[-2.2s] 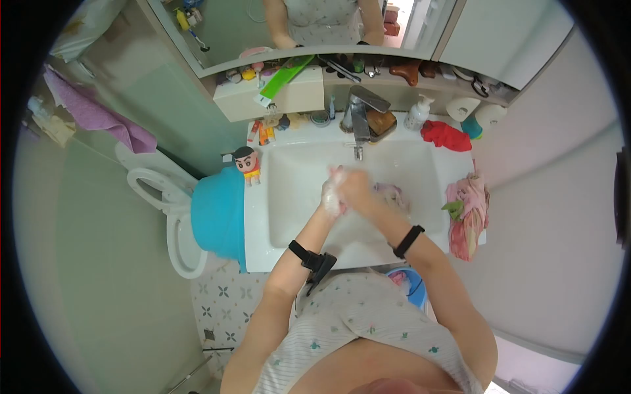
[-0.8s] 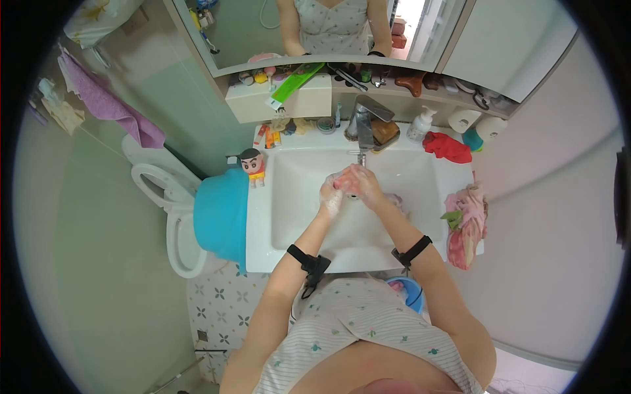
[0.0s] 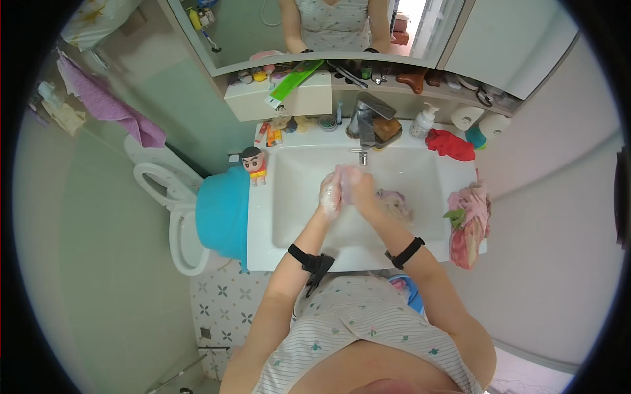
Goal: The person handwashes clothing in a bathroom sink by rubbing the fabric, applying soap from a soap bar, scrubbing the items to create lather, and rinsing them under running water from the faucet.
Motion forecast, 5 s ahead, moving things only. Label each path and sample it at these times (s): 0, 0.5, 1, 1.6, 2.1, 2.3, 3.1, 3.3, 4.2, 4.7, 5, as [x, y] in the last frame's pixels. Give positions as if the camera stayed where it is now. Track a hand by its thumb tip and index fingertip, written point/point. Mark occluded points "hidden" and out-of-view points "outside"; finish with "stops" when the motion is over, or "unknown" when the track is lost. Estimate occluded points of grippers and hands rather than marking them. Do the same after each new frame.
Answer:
small lilac sock: [346, 182] [335, 184] [343, 195] [354, 191] [342, 176] [345, 184] [348, 186] [343, 192] [336, 191] [341, 188] [332, 186]
left hand: [334, 168]/[345, 168] [326, 168]/[346, 166] [336, 169]/[351, 168] [339, 165]/[354, 172] [342, 180]/[342, 186] [342, 172]/[348, 178] [340, 171]/[351, 179] [343, 176]/[349, 187] [334, 177]/[345, 177] stops
right hand: [343, 171]/[342, 172] [338, 164]/[342, 171] [338, 167]/[340, 173] [348, 162]/[350, 170] [345, 155]/[346, 164] [349, 159]/[349, 164] [348, 165]/[352, 169] [339, 189]/[344, 183] [333, 189]/[339, 183] [339, 166]/[345, 175] [327, 179]/[331, 180]

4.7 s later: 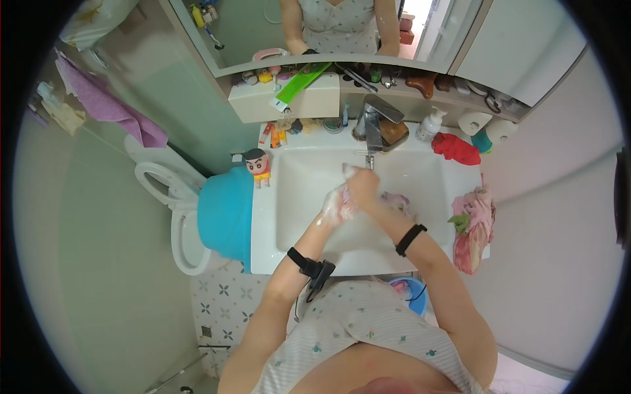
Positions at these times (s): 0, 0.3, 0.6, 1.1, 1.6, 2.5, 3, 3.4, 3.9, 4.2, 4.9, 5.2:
small lilac sock: [347, 192] [338, 190] [348, 188] [346, 190] [339, 185] [337, 192] [346, 191] [335, 195] [337, 191] [342, 196] [346, 206] [369, 201]
left hand: [340, 176]/[352, 183] [342, 178]/[351, 181] [340, 175]/[349, 186] [346, 188]/[341, 185] [327, 179]/[334, 179] [336, 180]/[342, 184] [334, 171]/[353, 185] [342, 181]/[350, 181] [336, 180]/[347, 183] [339, 181]/[345, 188] [337, 188]/[340, 195] [372, 181]/[378, 189]
right hand: [345, 170]/[351, 179] [333, 184]/[337, 184] [348, 177]/[348, 167] [348, 183]/[346, 182] [348, 186]/[349, 189] [333, 176]/[340, 175] [343, 182]/[341, 187] [333, 190]/[334, 189] [331, 185]/[340, 191] [339, 190]/[343, 193] [406, 100]/[397, 112] [400, 133]/[395, 140]

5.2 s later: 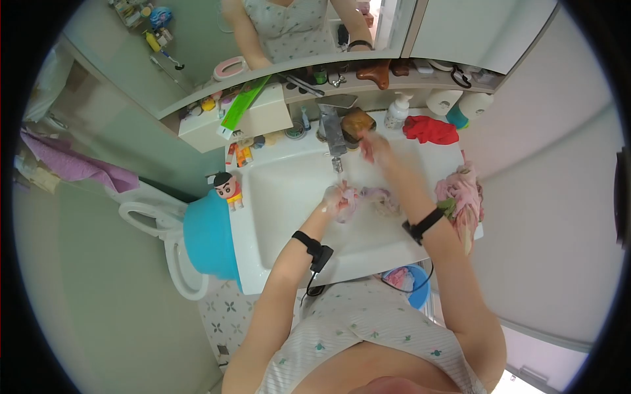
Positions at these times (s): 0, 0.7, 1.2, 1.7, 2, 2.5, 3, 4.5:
small lilac sock: [346, 203] [326, 197] [347, 186] [353, 183] [337, 192] [308, 201] [327, 200] [329, 189]
white and lilac sock: [381, 200] [381, 200] [381, 200] [381, 200] [364, 198] [330, 189] [344, 200] [335, 201]
left hand: [345, 182]/[353, 189] [308, 183]/[317, 182] [334, 170]/[342, 171] [346, 168]/[348, 170] [334, 174]/[339, 176] [308, 181]/[310, 184] [330, 195]/[333, 187] [321, 179]/[317, 174]
right hand: [363, 129]/[359, 137] [330, 167]/[322, 166] [368, 171]/[361, 173] [384, 191]/[390, 180] [362, 203]/[362, 193] [329, 183]/[327, 187] [344, 177]/[333, 183] [338, 178]/[334, 182]

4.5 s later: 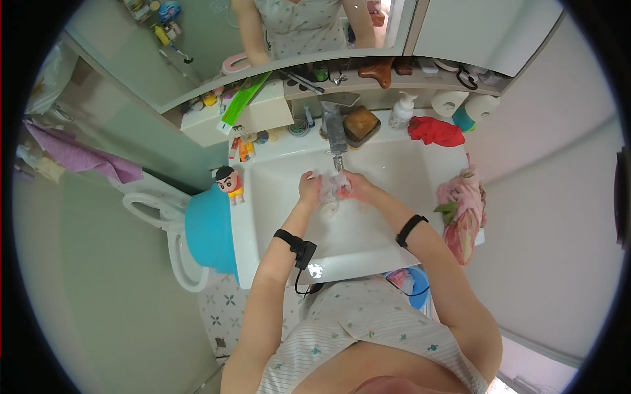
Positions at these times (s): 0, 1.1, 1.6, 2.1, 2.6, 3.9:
small lilac sock: [329, 187] [342, 188] [310, 201] [296, 206] [299, 205] [318, 207]
white and lilac sock: [335, 199] hidden [322, 203] [322, 203] [326, 197] [335, 194]
left hand: [322, 176]/[319, 171] [333, 177]/[346, 184] [309, 194]/[315, 198] [291, 197]/[298, 197] [301, 201]/[307, 205] [315, 192]/[316, 194]
right hand: [339, 176]/[335, 180] [340, 167]/[339, 174] [355, 204]/[358, 191] [333, 204]/[333, 190] [327, 195]/[322, 195] [350, 177]/[346, 178]

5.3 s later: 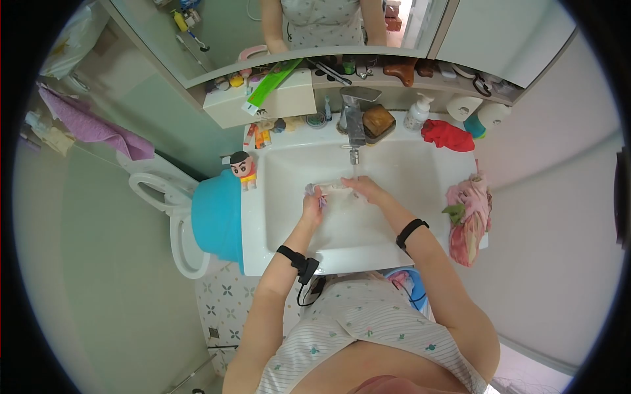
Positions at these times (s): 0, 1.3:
small lilac sock: [318, 199] [356, 185]
left hand: [317, 185]/[321, 185] [357, 173]/[363, 171]
right hand: [342, 183]/[345, 187] [360, 190]/[357, 183]

